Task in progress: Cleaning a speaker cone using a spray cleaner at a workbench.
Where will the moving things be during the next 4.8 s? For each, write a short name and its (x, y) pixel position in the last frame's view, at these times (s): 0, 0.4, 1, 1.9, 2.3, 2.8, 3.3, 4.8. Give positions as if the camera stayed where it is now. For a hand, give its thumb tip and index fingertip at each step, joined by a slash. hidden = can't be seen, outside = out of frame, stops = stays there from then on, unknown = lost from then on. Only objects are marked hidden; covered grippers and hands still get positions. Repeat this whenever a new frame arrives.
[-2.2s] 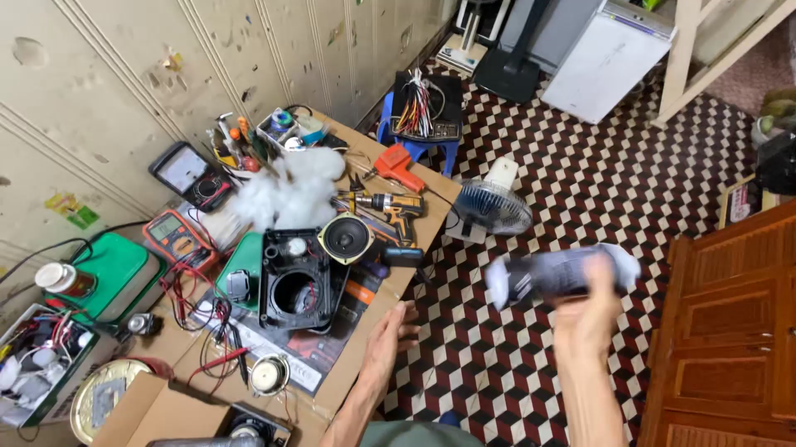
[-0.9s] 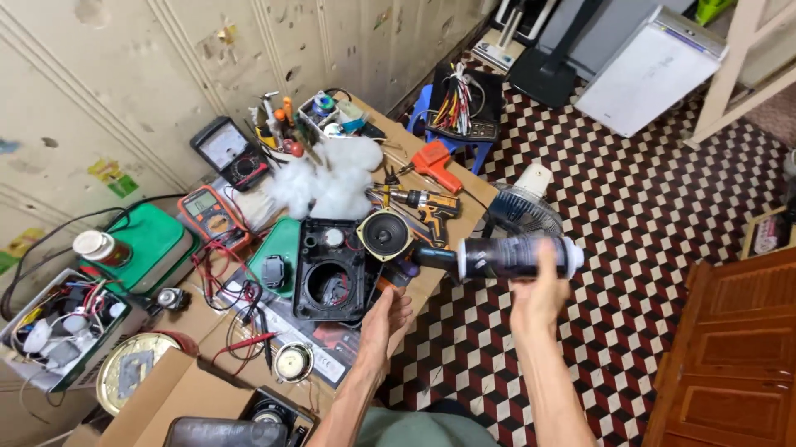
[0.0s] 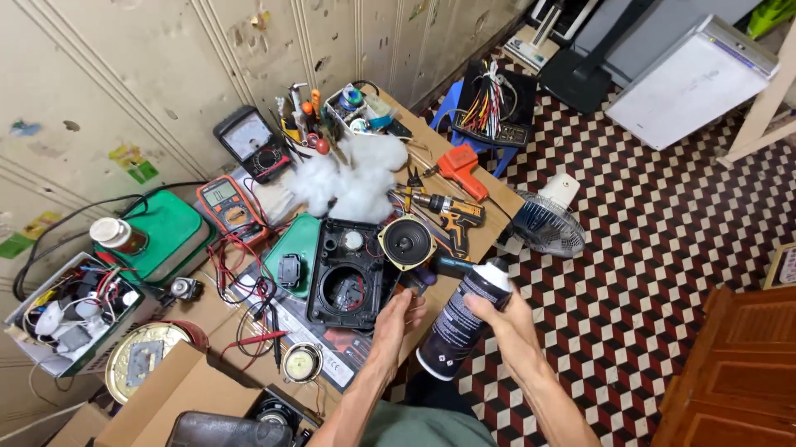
black spray can with white top: (463, 320) (514, 268) (510, 286) (523, 279) (503, 288) (513, 292) (527, 334) (547, 291)
left hand: (405, 294)/(418, 293) (404, 292)/(420, 291) (407, 298)/(430, 302) (389, 288)/(401, 285) (447, 305)/(456, 295) (415, 298)/(437, 303) (406, 266)/(398, 261) (391, 286)/(386, 277)
right hand: (471, 298)/(479, 274) (509, 271)/(506, 272) (536, 272)/(523, 278) (543, 266)/(532, 267) (522, 270)/(530, 259) (529, 271)/(570, 243) (543, 306)/(567, 262) (569, 268)/(570, 253)

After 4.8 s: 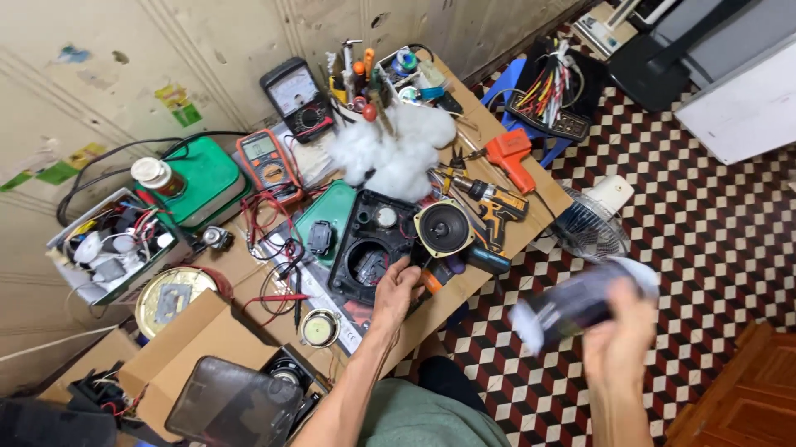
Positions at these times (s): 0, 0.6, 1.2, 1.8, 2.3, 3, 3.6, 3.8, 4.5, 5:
black spray can with white top: (582, 304) (544, 322) (490, 267) (481, 259) (571, 230) (558, 193) stops
black-cone speaker driver with brass frame: (443, 227) (443, 227) (443, 227) (440, 220) (442, 221) (446, 222) (443, 223) (442, 225) (466, 237) (486, 223)
black plastic speaker enclosure: (377, 250) (376, 252) (377, 248) (377, 244) (377, 244) (377, 244) (377, 244) (380, 250) (387, 252) (399, 242)
left hand: (415, 270)/(410, 260) (351, 261)/(344, 245) (397, 230)/(394, 226) (411, 215)/(412, 220) (410, 218)/(414, 220) (413, 218)/(416, 223) (358, 233)/(351, 228) (355, 245)/(338, 235) (352, 251)/(347, 240) (370, 240)/(361, 228)
right hand: (611, 285)/(614, 268) (567, 295)/(567, 271) (508, 223)/(475, 238) (494, 219)/(468, 231) (574, 213)/(610, 211) (549, 193)/(586, 183) (482, 213)/(466, 219) (470, 214)/(450, 226) (496, 236)/(468, 248) (522, 228)/(488, 233)

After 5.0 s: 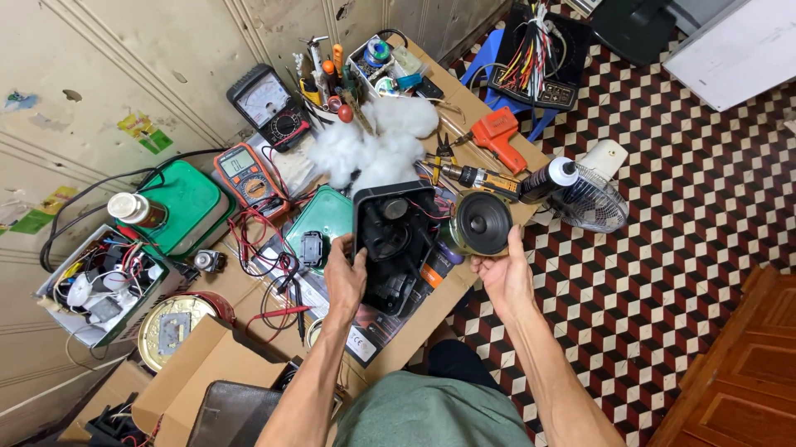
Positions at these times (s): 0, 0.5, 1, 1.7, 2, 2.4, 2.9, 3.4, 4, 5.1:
black-cone speaker driver with brass frame: (481, 223) (488, 225) (502, 226) (492, 201) (488, 191) (489, 190) (489, 185) (490, 187) (508, 181) (566, 219)
black plastic speaker enclosure: (393, 246) (398, 247) (405, 236) (400, 232) (404, 230) (396, 228) (396, 228) (396, 228) (395, 240) (414, 225)
left hand: (363, 250)/(352, 238) (363, 246)/(353, 229) (370, 229)/(365, 210) (370, 229)/(363, 210) (368, 228)/(357, 210) (433, 192)/(464, 210) (454, 166)/(487, 174) (458, 175)/(483, 180) (468, 167)/(499, 167) (536, 210)/(531, 216)
right hand: (519, 226)/(484, 233) (527, 228)/(491, 237) (541, 231)/(505, 239) (530, 203)/(499, 218) (523, 192)/(496, 205) (528, 186)/(500, 189) (515, 180)/(508, 169) (510, 186)/(505, 166) (479, 254)/(481, 230) (470, 245)/(490, 221)

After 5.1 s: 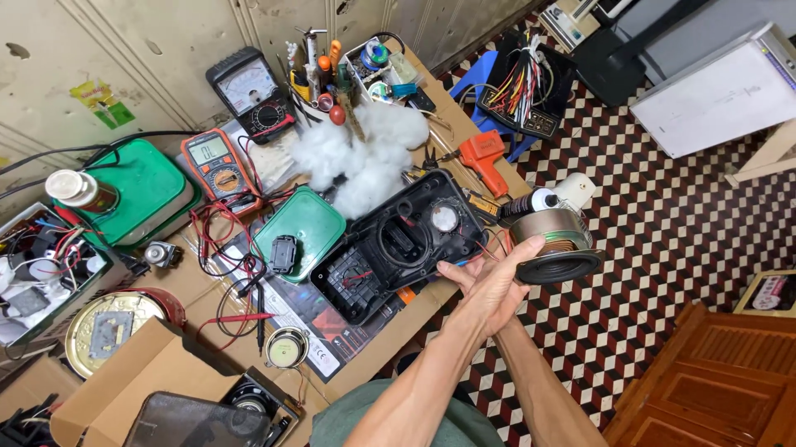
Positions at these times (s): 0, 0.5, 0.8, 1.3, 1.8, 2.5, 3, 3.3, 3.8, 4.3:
black spray can with white top: (530, 205) (530, 205) (530, 205) (530, 205) (530, 205) (530, 205) (530, 205) (535, 211) (594, 207) (757, 350)
black-cone speaker driver with brass frame: (553, 257) (558, 249) (554, 253) (494, 261) (428, 294) (393, 280) (382, 271) (381, 265) (394, 256) (387, 257)
black plastic speaker enclosure: (398, 247) (409, 240) (405, 238) (380, 250) (357, 268) (342, 265) (328, 236) stops
left hand: (527, 247)/(515, 246) (528, 236)/(536, 227) (525, 233)/(543, 228) (459, 245)/(484, 237) (392, 282)/(423, 267) (353, 277)/(391, 260) (338, 277)/(375, 252) (347, 269)/(374, 241) (354, 255)/(386, 233) (348, 257)/(384, 235)
right hand: (452, 270)/(475, 248) (452, 279)/(463, 263) (480, 313)/(485, 301) (423, 286)/(424, 283) (407, 291)/(407, 281) (408, 300)/(404, 275) (502, 255)/(533, 235) (522, 216)/(561, 204) (591, 212)/(637, 209) (613, 345)/(645, 334)

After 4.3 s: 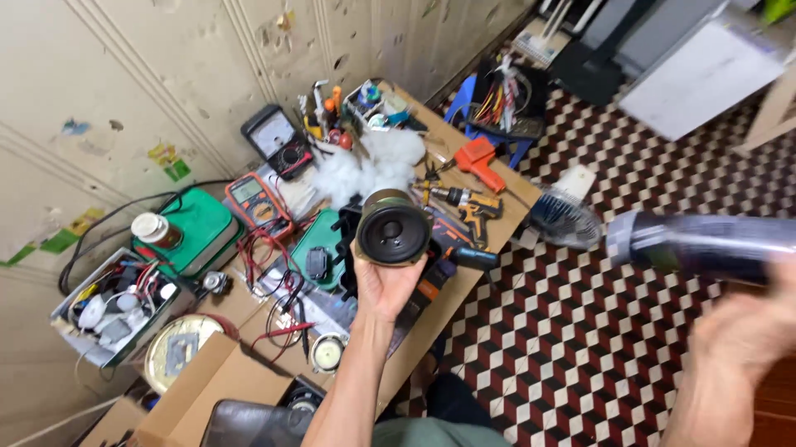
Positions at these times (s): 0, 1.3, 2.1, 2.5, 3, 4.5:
black spray can with white top: (709, 246) (580, 340) (511, 418) (503, 424) (500, 423) (397, 342)
black-cone speaker driver with brass frame: (393, 232) (387, 245) (389, 248) (387, 250) (390, 251) (399, 246)
left hand: (361, 234)/(388, 217) (352, 239)/(378, 224) (358, 245)/(382, 232) (358, 246)/(382, 234) (358, 246)/(385, 234) (372, 244)/(398, 241)
right hand: (599, 276)/(624, 262) (606, 345)/(726, 313) (561, 343)/(510, 302) (546, 344)/(498, 297) (530, 339)/(488, 307) (365, 337)/(392, 311)

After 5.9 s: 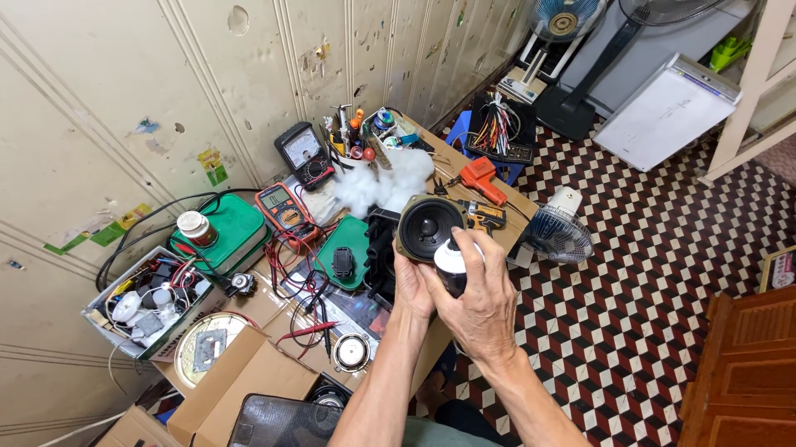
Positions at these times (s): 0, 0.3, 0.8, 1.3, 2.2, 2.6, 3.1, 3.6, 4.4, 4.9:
black spray can with white top: (455, 264) (466, 260) (471, 263) (478, 296) (474, 299) (481, 293) (460, 307) (470, 300) (446, 293) (435, 285)
right hand: (424, 271)/(460, 228) (434, 266)/(469, 227) (439, 267)/(479, 225) (444, 302)/(485, 262) (444, 309)/(478, 264) (449, 298)/(487, 256) (431, 318)/(465, 269) (442, 313)/(470, 263) (422, 303)/(444, 254) (410, 295)/(432, 247)

